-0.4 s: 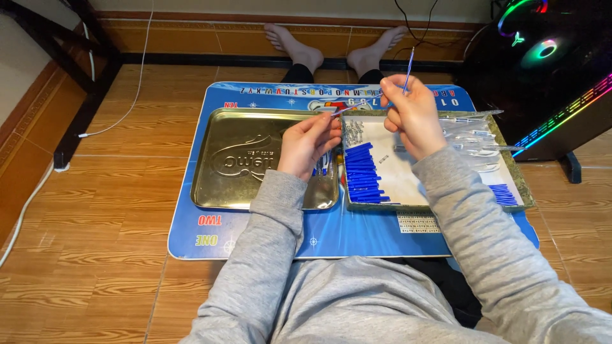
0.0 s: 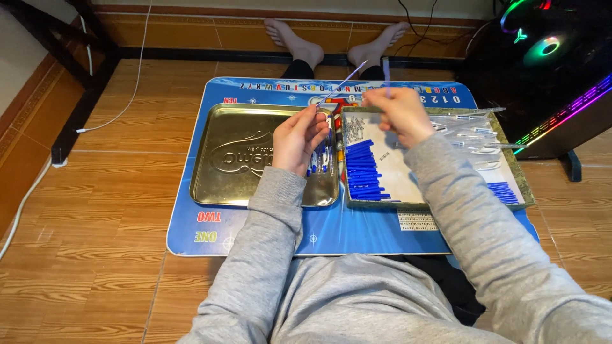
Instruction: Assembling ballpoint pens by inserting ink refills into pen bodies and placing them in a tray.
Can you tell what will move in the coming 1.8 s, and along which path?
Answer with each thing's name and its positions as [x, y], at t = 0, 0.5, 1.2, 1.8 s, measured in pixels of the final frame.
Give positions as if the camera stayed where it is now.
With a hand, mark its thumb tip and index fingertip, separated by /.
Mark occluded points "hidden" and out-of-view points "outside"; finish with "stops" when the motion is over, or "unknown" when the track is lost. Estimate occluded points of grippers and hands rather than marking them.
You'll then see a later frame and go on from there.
blue ink refill with pale end: [346, 80] [342, 84] [343, 85] [417, 86]
blue ink refill: [386, 78] [361, 99] [361, 93] [423, 88]
left hand: [311, 107]/[316, 109] [311, 106]/[316, 109] [311, 107]/[316, 110] [340, 123]/[346, 125]
right hand: [368, 93]/[367, 96] [344, 113]/[346, 114] [355, 112]/[350, 112] [401, 112]/[397, 108]

